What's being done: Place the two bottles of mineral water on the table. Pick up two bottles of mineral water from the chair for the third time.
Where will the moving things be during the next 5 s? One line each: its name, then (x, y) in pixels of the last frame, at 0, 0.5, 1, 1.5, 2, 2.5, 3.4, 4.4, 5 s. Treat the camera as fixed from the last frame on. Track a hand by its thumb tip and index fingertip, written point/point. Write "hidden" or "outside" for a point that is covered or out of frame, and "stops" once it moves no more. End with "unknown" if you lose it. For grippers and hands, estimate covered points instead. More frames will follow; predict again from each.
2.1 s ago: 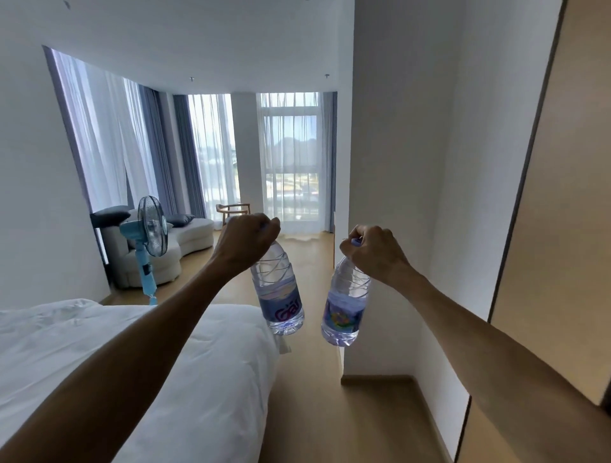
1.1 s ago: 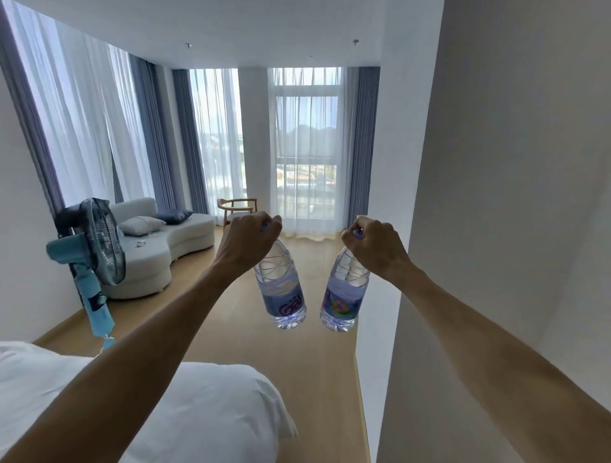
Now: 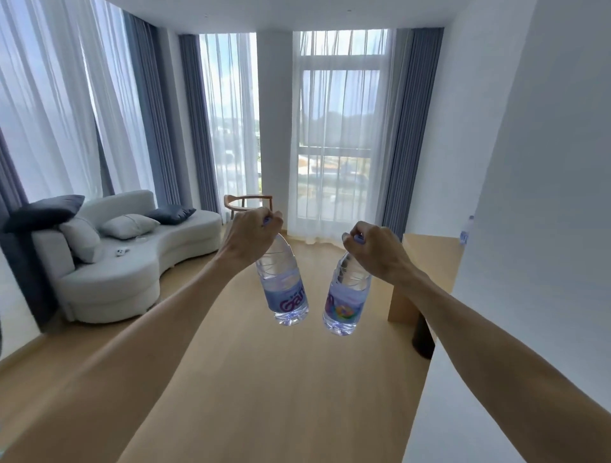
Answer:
water bottle with purple lettering: (282, 284) (309, 222) (335, 199) (369, 195) (403, 194) (428, 203) (472, 232) (476, 238) (479, 242)
water bottle with colorful label: (347, 293) (345, 238) (363, 210) (393, 207) (423, 203) (446, 211) (478, 229) (484, 246) (484, 247)
left hand: (277, 211)/(271, 233) (309, 184)/(304, 195) (334, 172)/(330, 181) (371, 175)/(364, 179) (409, 176)/(402, 179) (436, 189)/(428, 190) (482, 223)/(480, 224) (466, 239)/(465, 239) (465, 242)/(468, 245)
right hand: (345, 234)/(352, 244) (350, 200)/(354, 207) (365, 186)/(369, 190) (399, 185)/(402, 189) (434, 187)/(434, 189) (459, 200)/(459, 203) (487, 226)/(490, 228) (478, 251)/(487, 252) (479, 250)/(487, 252)

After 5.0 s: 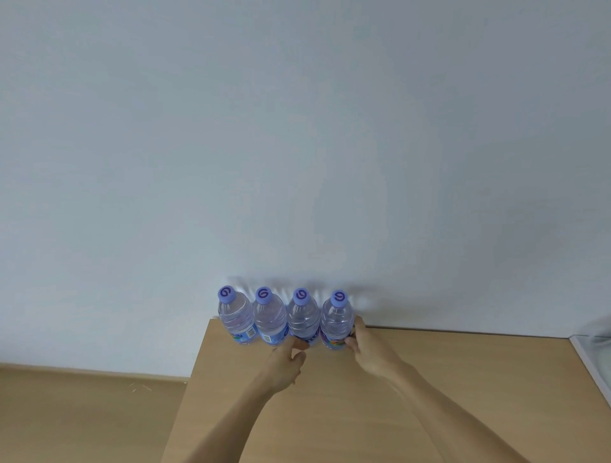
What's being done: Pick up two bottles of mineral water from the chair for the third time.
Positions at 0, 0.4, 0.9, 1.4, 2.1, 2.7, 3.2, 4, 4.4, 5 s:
left hand: (300, 352)/(304, 347) (304, 332)/(309, 336) (425, 294)/(436, 279) unknown
right hand: (348, 338)/(347, 319) (359, 332)/(362, 328) (490, 357)/(503, 336) unknown

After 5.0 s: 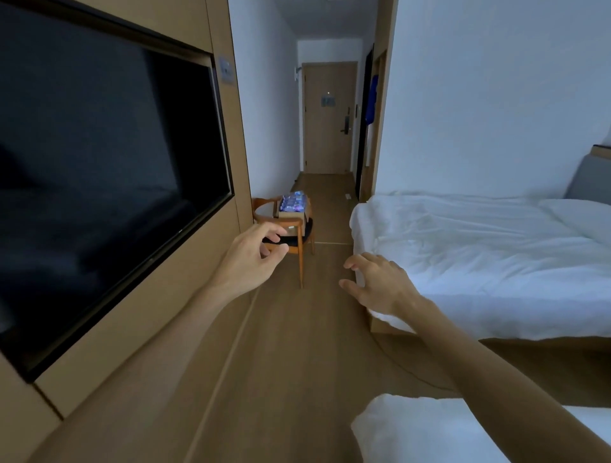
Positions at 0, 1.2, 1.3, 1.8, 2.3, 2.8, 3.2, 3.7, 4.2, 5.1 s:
left hand: (285, 245)/(288, 234) (314, 167)/(314, 163) (315, 164)/(316, 160) (313, 157)/(314, 155) (310, 155)/(310, 154) (304, 157)/(304, 156) (290, 164)/(290, 163) (281, 174)/(282, 171) (278, 180)/(277, 180) (286, 194)/(284, 198)
right hand: (342, 280)/(345, 265) (337, 184)/(340, 180) (338, 180)/(341, 176) (332, 174)/(334, 170) (326, 169)/(328, 167) (320, 165)/(319, 165) (306, 172)/(304, 172) (295, 181)/(295, 182) (284, 192)/(284, 193) (288, 189)/(288, 187)

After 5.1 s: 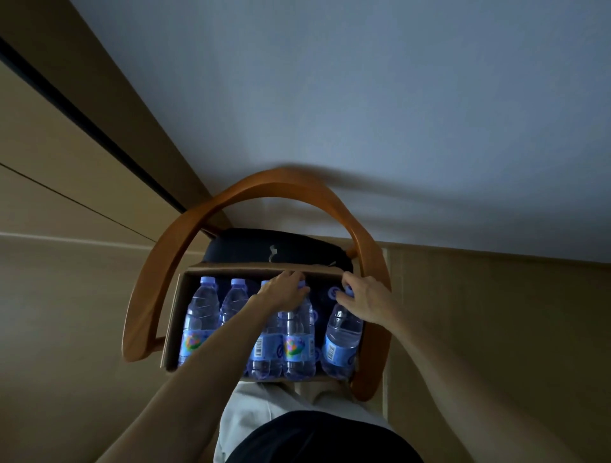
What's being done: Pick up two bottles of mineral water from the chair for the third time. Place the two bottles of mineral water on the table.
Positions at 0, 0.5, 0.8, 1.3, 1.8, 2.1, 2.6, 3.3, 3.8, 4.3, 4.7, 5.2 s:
water bottle with colorful label: (299, 334) (297, 343) (264, 315) outside outside hidden hidden hidden hidden hidden hidden hidden
water bottle with blue barcode label: (342, 336) (341, 338) (324, 303) (101, 275) outside outside outside hidden hidden hidden hidden hidden
left hand: (309, 289)/(299, 283) (306, 295)/(298, 299) (249, 266)/(243, 274) outside unknown
right hand: (337, 294)/(348, 295) (337, 293)/(342, 297) (322, 255)/(329, 263) (67, 201)/(80, 212) outside unknown

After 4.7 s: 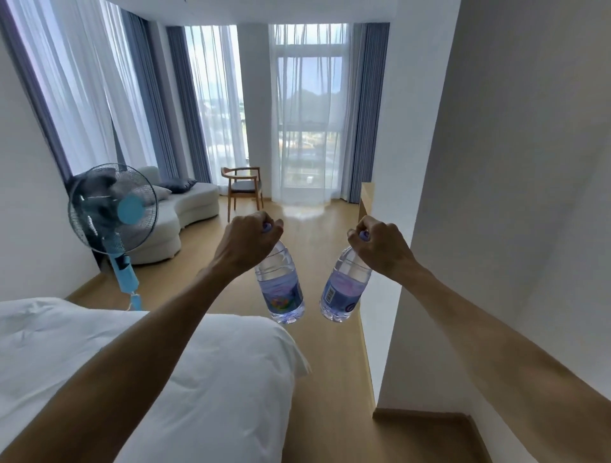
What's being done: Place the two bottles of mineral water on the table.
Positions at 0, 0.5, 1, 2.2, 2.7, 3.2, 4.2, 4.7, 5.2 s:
water bottle with colorful label: (280, 283) (297, 215) (306, 183) (323, 153) (338, 153) (357, 149) (397, 160) (405, 166) (407, 166)
water bottle with blue barcode label: (346, 283) (337, 219) (333, 189) (340, 160) (352, 158) (367, 152) (402, 160) (406, 163) (406, 162)
left hand: (282, 222)/(273, 233) (295, 182)/(290, 191) (300, 162)/(296, 169) (321, 143)/(319, 147) (336, 144)/(334, 148) (361, 144)/(357, 145) (408, 165)/(405, 164) (415, 172)/(415, 173) (411, 175)/(415, 173)
right hand: (349, 229)/(355, 236) (340, 186)/(344, 191) (336, 166)/(339, 171) (345, 149)/(346, 152) (360, 151)/(360, 153) (380, 149)/(379, 150) (416, 169)/(415, 169) (417, 176)/(418, 176) (413, 176)/(418, 176)

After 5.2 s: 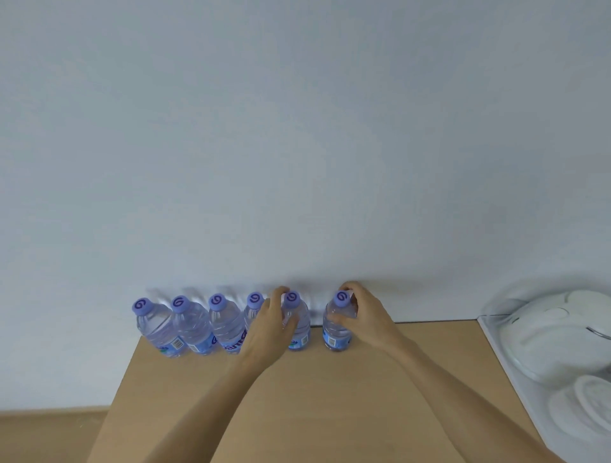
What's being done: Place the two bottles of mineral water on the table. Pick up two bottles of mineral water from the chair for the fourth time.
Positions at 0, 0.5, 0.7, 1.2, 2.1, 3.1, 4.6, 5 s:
water bottle with blue barcode label: (339, 322) (336, 317) (324, 316) (330, 318) (330, 318) hidden hidden hidden
left hand: (295, 314)/(290, 294) (297, 365)/(297, 353) (291, 360)/(289, 351) (286, 353)/(288, 350) outside unknown
right hand: (329, 314)/(339, 295) (350, 343)/(343, 331) (340, 338)/(331, 327) (336, 337)/(342, 334) outside unknown

